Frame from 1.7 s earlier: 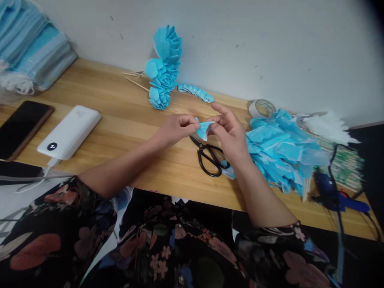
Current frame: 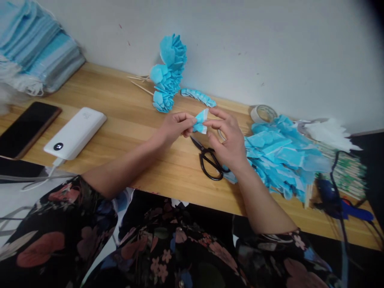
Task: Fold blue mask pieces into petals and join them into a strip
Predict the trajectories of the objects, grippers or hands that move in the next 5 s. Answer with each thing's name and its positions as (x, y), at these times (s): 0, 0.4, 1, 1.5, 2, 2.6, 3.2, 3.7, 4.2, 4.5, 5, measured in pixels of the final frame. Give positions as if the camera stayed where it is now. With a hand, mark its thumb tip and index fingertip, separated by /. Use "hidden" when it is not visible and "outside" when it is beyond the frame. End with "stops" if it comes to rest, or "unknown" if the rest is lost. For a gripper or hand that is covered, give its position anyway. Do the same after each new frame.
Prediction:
folded blue mask petal: (201, 122) (202, 121) (203, 122) (204, 123) (202, 123) (204, 123) (206, 126) (207, 125) (207, 125) (206, 127) (201, 134)
left hand: (197, 120)/(193, 127) (197, 121)/(195, 127) (201, 123)/(196, 129) (201, 123)/(197, 127) (201, 121)/(197, 123) (201, 123)/(198, 125) (205, 128)/(201, 128) (207, 117)/(204, 128) (205, 132)/(197, 136) (208, 129)/(200, 132) (203, 135)/(197, 137)
right hand: (207, 131)/(201, 124) (206, 132)/(199, 129) (204, 130)/(206, 130) (203, 130)/(208, 134) (202, 131)/(203, 129) (204, 130)/(203, 129) (203, 128)/(210, 132) (205, 128)/(204, 120) (206, 127)/(205, 121) (201, 132)/(201, 123) (204, 131)/(202, 128)

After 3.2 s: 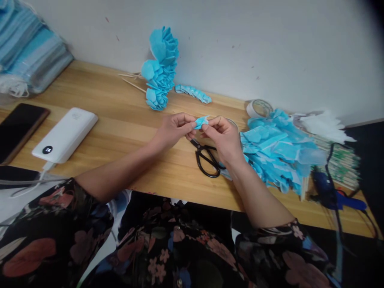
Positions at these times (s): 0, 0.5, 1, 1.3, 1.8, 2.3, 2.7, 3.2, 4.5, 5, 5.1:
folded blue mask petal: (201, 122) (201, 122) (202, 122) (201, 124) (196, 131) (195, 130) (194, 128) (196, 125) (197, 122) stops
left hand: (200, 124)/(196, 125) (201, 113)/(199, 125) (200, 129)/(192, 133) (203, 125)/(196, 129) (199, 132)/(192, 134) (196, 130)/(193, 133) (200, 121)/(194, 129) (197, 126)/(193, 128) (201, 126)/(195, 126) (199, 111)/(195, 127) (198, 114)/(194, 127)
right hand: (198, 125)/(205, 129) (200, 125)/(198, 117) (201, 124)/(200, 118) (196, 129)/(196, 120) (199, 128)/(197, 125) (200, 128)/(195, 129) (206, 129)/(193, 126) (206, 124)/(198, 114) (199, 128)/(201, 129) stops

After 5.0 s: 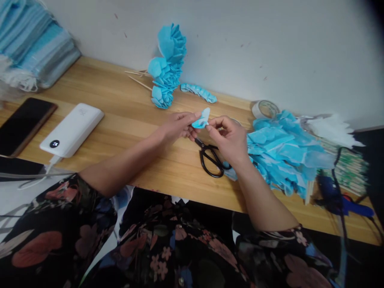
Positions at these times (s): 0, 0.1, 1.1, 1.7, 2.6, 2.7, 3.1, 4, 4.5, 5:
folded blue mask petal: (202, 120) (201, 120) (201, 127) (204, 129) (201, 122) (201, 121) (201, 120) (202, 123) stops
left hand: (205, 110)/(200, 126) (204, 113)/(199, 126) (208, 127)/(198, 131) (213, 133)/(201, 133) (200, 119)/(195, 126) (200, 118)/(195, 125) (201, 118)/(195, 124) (200, 122)/(197, 128) stops
right hand: (207, 126)/(206, 129) (206, 127)/(206, 129) (200, 131)/(205, 113) (201, 129)/(205, 112) (209, 124)/(211, 106) (209, 124)/(211, 107) (203, 130)/(198, 129) (203, 128)/(208, 127) (203, 128)/(204, 117) (201, 130)/(206, 106)

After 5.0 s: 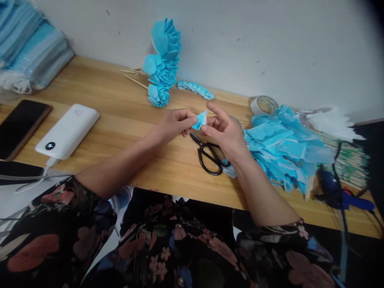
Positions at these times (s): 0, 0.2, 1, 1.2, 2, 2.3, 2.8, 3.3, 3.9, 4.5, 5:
folded blue mask petal: (200, 121) (201, 123) (201, 123) (200, 123) (199, 126) (199, 128) (200, 127) (200, 128) (188, 106) (191, 111) (191, 106)
thin white tape roll: (232, 126) (232, 126) (232, 126) (232, 126) (232, 126) (232, 126) (232, 126) (232, 126) (232, 126) (228, 128) (211, 130)
left hand: (198, 121)/(195, 125) (199, 122)/(195, 127) (201, 130)/(194, 129) (198, 128)/(193, 129) (201, 129)/(194, 132) (201, 131)/(196, 131) (202, 133)/(197, 132) (201, 132)/(197, 132) (190, 105)/(183, 110) (189, 109)/(186, 114) (197, 105)/(189, 109)
right hand: (198, 127)/(203, 103) (198, 129)/(201, 104) (197, 130)/(200, 104) (202, 125)/(200, 112) (204, 125)/(200, 127) (200, 125)/(202, 130) (200, 130)/(204, 119) (195, 130)/(202, 114) (248, 94)/(243, 93) (226, 127)/(226, 129) (221, 120)/(221, 123)

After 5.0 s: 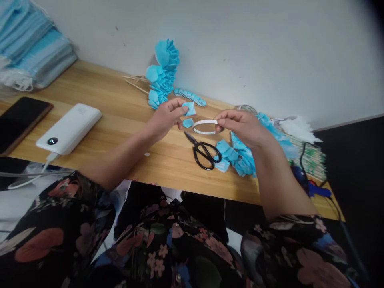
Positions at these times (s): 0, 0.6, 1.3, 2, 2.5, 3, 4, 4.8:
folded blue mask petal: (189, 109) (190, 114) (196, 123) (194, 120) (188, 110) (193, 117) (195, 119) (180, 96)
thin white tape roll: (206, 127) (205, 118) (206, 121) (203, 121) (199, 120) (199, 123) (202, 121) (194, 101)
left hand: (194, 108)/(187, 111) (197, 111)/(186, 117) (202, 125)/(191, 124) (200, 120)/(190, 120) (192, 106)/(183, 111) (197, 115)/(187, 116) (203, 120)/(190, 119) (182, 91)/(174, 99)
right hand: (213, 121)/(214, 124) (212, 117)/(207, 116) (209, 129)/(201, 127) (208, 127)/(200, 129) (211, 127)/(195, 120) (202, 128)/(199, 132) (210, 130)/(197, 130) (194, 124)/(189, 125)

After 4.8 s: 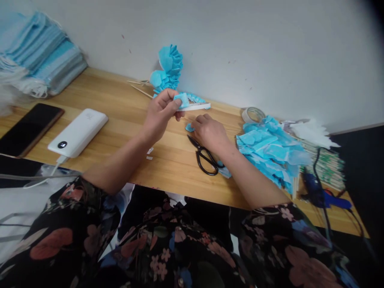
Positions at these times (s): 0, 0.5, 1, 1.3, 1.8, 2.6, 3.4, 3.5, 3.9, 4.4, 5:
folded blue mask petal: (182, 101) (183, 101) (191, 115) (196, 120) (190, 113) (182, 104) (182, 104) (183, 104) (182, 104) (179, 102) (182, 106)
small blue petal: (190, 127) (190, 123) (190, 117) (190, 113) stops
thin white tape roll: (195, 106) (195, 108) (196, 122) (199, 124) (204, 118) (196, 108) (196, 108) (196, 109) (196, 109) (193, 104) (195, 110)
black scissors: (205, 156) (205, 156) (205, 156) (205, 156) (205, 156) (205, 155) (248, 137) (249, 140) (259, 137) (228, 131) (221, 136)
blue and white mask scrap: (224, 171) (224, 171) (224, 171) (224, 171) (224, 171) (224, 171) (233, 162) (233, 163) (232, 159) (218, 172) (218, 172)
left hand: (184, 96)/(176, 103) (186, 96)/(179, 105) (196, 113)/(188, 115) (200, 118)/(192, 119) (194, 109)/(186, 115) (186, 98)/(178, 107) (185, 100)/(179, 106) (185, 100)/(179, 107) (186, 99)/(179, 107) (183, 95)/(175, 105) (187, 103)/(179, 108)
right hand: (197, 128)/(192, 129) (213, 104)/(206, 102) (205, 125)/(197, 124) (208, 127)/(198, 125) (219, 120)/(210, 109) (207, 145)/(204, 139) (243, 132)/(236, 128) (245, 132)/(237, 128) (270, 126)/(235, 125) (233, 115)/(195, 128) (226, 122)/(194, 132)

